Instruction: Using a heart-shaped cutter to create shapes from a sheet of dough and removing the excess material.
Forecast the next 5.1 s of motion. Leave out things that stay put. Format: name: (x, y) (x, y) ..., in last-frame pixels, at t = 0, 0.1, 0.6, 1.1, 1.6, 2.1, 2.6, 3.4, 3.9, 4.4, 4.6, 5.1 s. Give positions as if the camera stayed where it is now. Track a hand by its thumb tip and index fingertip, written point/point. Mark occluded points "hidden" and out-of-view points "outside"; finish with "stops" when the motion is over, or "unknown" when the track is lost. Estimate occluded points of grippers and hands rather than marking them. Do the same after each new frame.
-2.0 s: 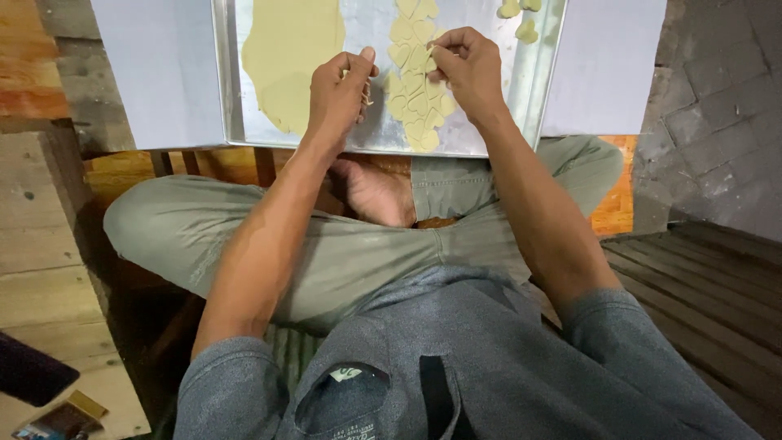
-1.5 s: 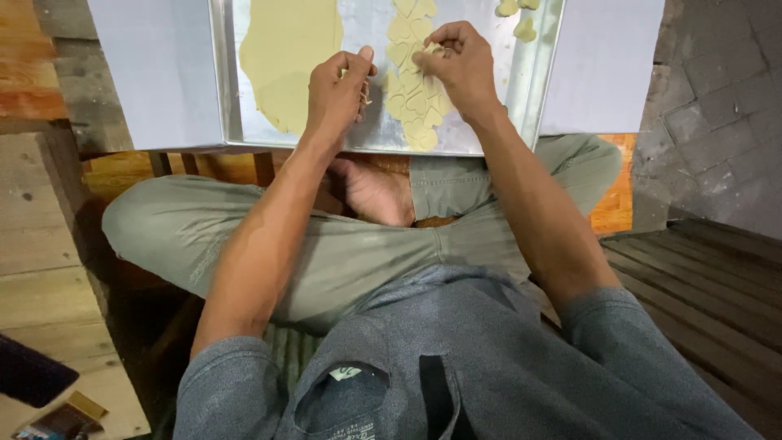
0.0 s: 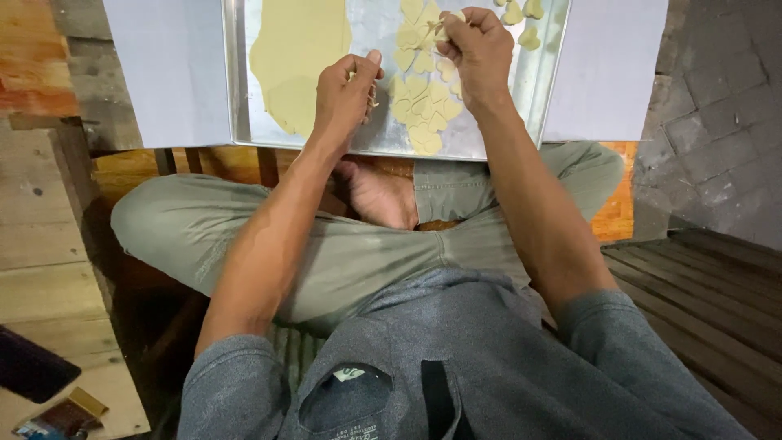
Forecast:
left hand: (375, 55)/(379, 82) (375, 56)/(380, 82) (377, 57)/(381, 84) (375, 56)/(379, 83) (375, 58)/(380, 84) (366, 53)/(380, 71) (367, 67)/(377, 63) (365, 97)/(367, 93) (393, 118)/(402, 112) (386, 114)/(390, 112) (393, 112)/(391, 112) (394, 95)/(390, 94)
right hand: (450, 23)/(458, 18) (431, 38)/(450, 19) (422, 47)/(420, 40) (434, 32)/(439, 31) (444, 18)/(438, 20) (403, 72)/(389, 32) (430, 83)/(439, 40) (604, 78)/(595, 75) (594, 79)/(587, 78) stops

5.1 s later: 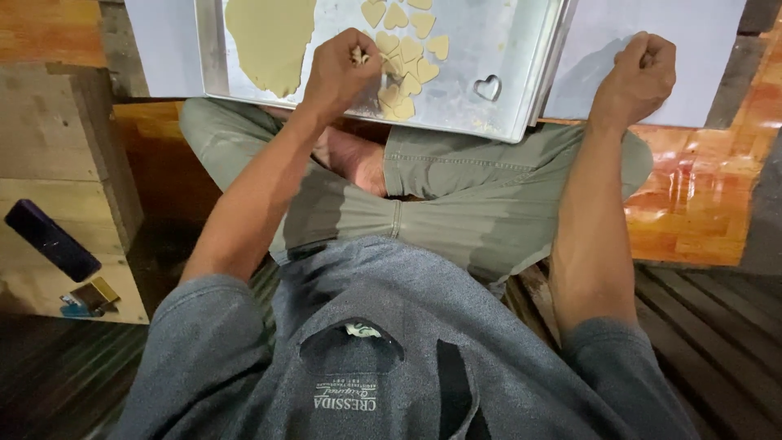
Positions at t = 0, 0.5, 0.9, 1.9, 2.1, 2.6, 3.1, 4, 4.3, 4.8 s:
clump of dough scraps: (359, 56) (367, 61) (377, 57) (400, 48) (397, 41) (389, 24) (381, 6) (372, 67) hidden hidden
left hand: (376, 61)/(374, 61) (362, 35)/(375, 22) (392, 82)/(403, 62) (411, 60)/(417, 48) (398, 70)/(417, 59) (404, 64)/(396, 69) (401, 18)/(400, 14) (361, 59)/(361, 59) (349, 63)/(357, 56) (354, 50)/(355, 54)

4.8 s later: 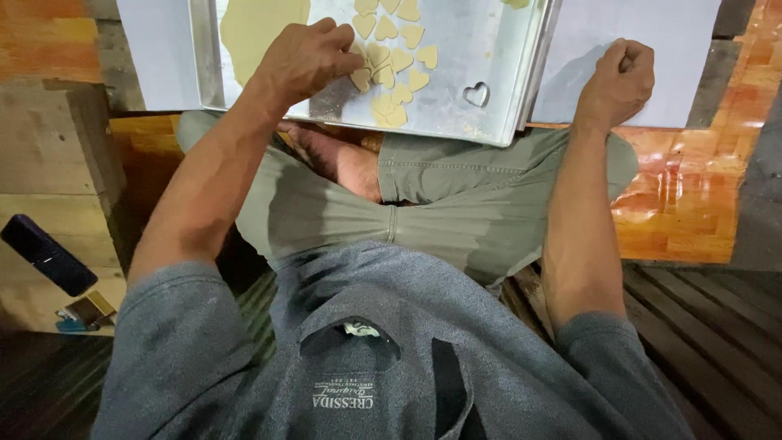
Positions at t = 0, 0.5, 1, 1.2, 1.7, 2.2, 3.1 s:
clump of dough scraps: hidden hidden (349, 44) (356, 56) (347, 67) (337, 79) (366, 72)
left hand: (347, 58)/(348, 61) (357, 59)/(358, 55) (365, 51)/(366, 40) (355, 65)/(364, 47) (357, 67)/(357, 62) (349, 56)/(350, 54) (378, 71)/(378, 60)

